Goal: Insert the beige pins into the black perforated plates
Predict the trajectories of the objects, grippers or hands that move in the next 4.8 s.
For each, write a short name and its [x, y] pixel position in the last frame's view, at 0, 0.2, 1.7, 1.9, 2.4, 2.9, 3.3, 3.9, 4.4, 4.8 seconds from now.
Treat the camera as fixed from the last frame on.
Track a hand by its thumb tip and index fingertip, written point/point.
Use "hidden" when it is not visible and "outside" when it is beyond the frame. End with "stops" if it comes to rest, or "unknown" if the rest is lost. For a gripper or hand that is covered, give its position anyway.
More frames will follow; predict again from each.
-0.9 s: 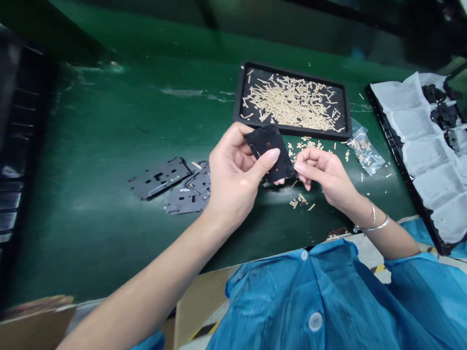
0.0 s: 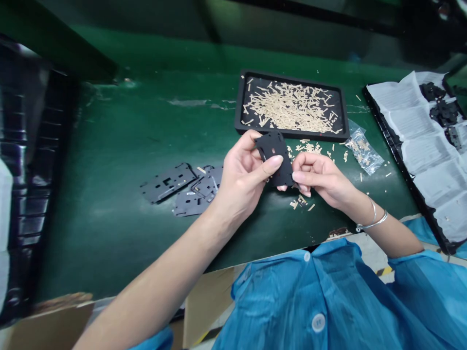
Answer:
black perforated plate: [276, 159] [278, 161] [283, 168] [284, 168] [284, 170] [290, 172] [290, 178] [288, 181] [281, 179] [283, 180]
left hand: [288, 160]/[269, 148] [290, 162]/[270, 153] [303, 174]/[307, 159] [303, 176]/[307, 162] [303, 177]/[309, 160] [294, 175]/[306, 128] [287, 164]/[306, 149] [295, 168]/[316, 155] [286, 147]/[312, 156] [291, 153]/[310, 160]
right hand: [287, 176]/[296, 178] [289, 177]/[297, 181] [301, 168]/[307, 175] [301, 161]/[306, 170] [299, 159]/[307, 169] [301, 157]/[303, 161] [302, 158]/[315, 173] [299, 163]/[311, 176] [291, 168]/[300, 182] [292, 171]/[300, 184]

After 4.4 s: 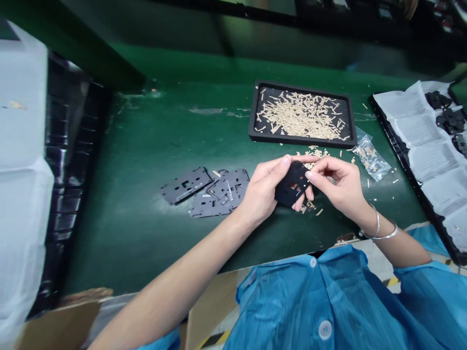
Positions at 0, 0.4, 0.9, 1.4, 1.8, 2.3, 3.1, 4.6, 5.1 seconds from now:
black perforated plate: [293, 184] [294, 184] [303, 145] [393, 63] stops
small dark insert strip: hidden hidden hidden hidden hidden [297, 198] [309, 172] stops
left hand: [300, 153]/[323, 162] [305, 159]/[320, 166] [285, 147]/[296, 136] [275, 139]/[278, 128] [279, 145]/[286, 140] [278, 146]/[286, 143] [309, 174]/[307, 178] [307, 175]/[305, 184] [306, 176]/[302, 183]
right hand: [303, 173]/[311, 186] [304, 176]/[311, 189] [316, 143]/[318, 147] [328, 109]/[326, 108] [312, 200]/[312, 204] [307, 202]/[306, 208] [309, 176]/[310, 174] [305, 171]/[304, 175] [306, 171]/[302, 175]

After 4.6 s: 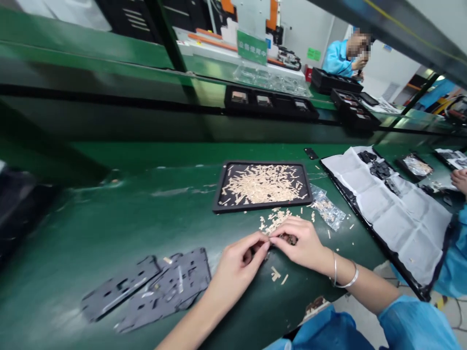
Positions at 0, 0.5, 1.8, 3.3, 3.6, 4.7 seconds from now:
small dark insert strip: [269, 241] [270, 239] [270, 240] [268, 240] [267, 243] [275, 253]
left hand: [271, 243]/[271, 252] [270, 244]/[268, 252] [270, 242]/[273, 249] [270, 243]/[266, 251] [268, 245]/[264, 253] [280, 256]/[271, 254]
right hand: [269, 238]/[269, 242] [269, 239]/[267, 243] [273, 241]/[272, 245] [286, 230]/[278, 234] [279, 239]/[274, 244] [269, 256]/[278, 252]

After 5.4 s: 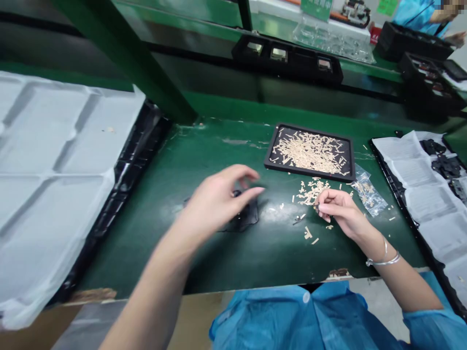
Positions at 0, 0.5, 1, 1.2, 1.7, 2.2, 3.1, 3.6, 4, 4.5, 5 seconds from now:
black perforated plate: [204, 202] [203, 203] [217, 181] [291, 194] [304, 192] [301, 191] stops
left hand: [262, 188]/[257, 184] [202, 205]/[188, 200] [228, 186]/[211, 180] [298, 189]/[290, 189] [312, 192]/[306, 185] [307, 191]/[295, 185] [308, 189]/[296, 186] [308, 188]/[294, 185] [310, 189]/[294, 185] [309, 190]/[295, 186] [308, 194]/[295, 186]
right hand: [317, 209]/[321, 210] [317, 206]/[322, 207] [316, 210]/[320, 210] [317, 217]/[321, 215] [318, 203]/[322, 205] [315, 208]/[317, 213] [311, 206]/[316, 210] [314, 206]/[318, 210] [313, 206]/[317, 212] [312, 208]/[317, 211] [308, 206]/[314, 210]

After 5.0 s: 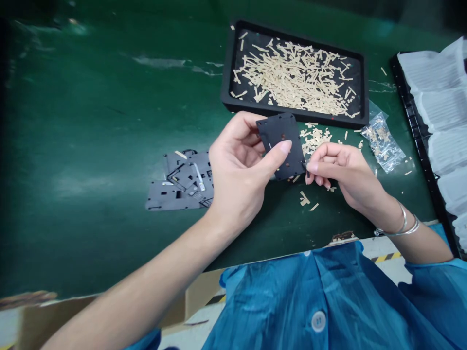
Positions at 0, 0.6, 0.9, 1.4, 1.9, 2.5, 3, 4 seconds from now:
black perforated plate: [282, 147] [281, 145] [281, 146] [281, 145] [282, 145] [284, 145] [284, 146] [294, 150]
left hand: [300, 147]/[275, 134] [294, 144]/[274, 131] [295, 145]/[274, 131] [299, 144]/[276, 133] [299, 144]/[274, 131] [302, 145]/[274, 132] [303, 145]/[276, 134] [308, 150]/[285, 140]
right hand: [301, 167]/[311, 171] [301, 167]/[312, 170] [302, 166]/[311, 170] [302, 166]/[312, 169] [307, 153]/[309, 160] [305, 153]/[311, 163] [298, 162]/[312, 166] [307, 174]/[316, 172]

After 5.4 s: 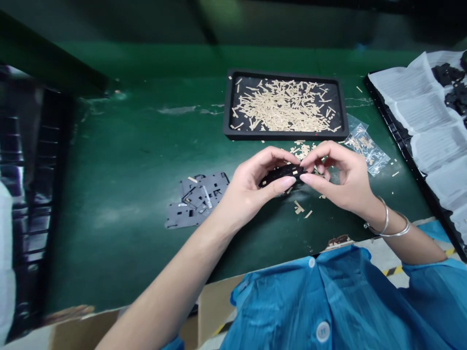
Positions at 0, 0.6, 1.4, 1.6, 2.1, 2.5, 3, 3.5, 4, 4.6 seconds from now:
black perforated plate: [282, 176] [282, 173] [284, 174] [286, 175] [289, 181] [284, 193] [289, 187] [282, 192] [328, 38] [301, 37]
left hand: [299, 180]/[298, 164] [299, 181]/[296, 161] [301, 182]/[295, 163] [302, 183]/[297, 163] [291, 173]/[305, 170] [294, 185]/[301, 178] [295, 168]/[294, 180] [295, 167]/[293, 190] [245, 133]/[253, 125] [248, 135]/[254, 129]
right hand: [297, 174]/[301, 171] [297, 166]/[310, 171] [294, 171]/[307, 173] [291, 175]/[306, 175] [294, 176]/[296, 183] [291, 185]/[295, 198] [294, 174]/[306, 180] [292, 174]/[305, 177] [334, 61]/[328, 60] [287, 187]/[295, 191]

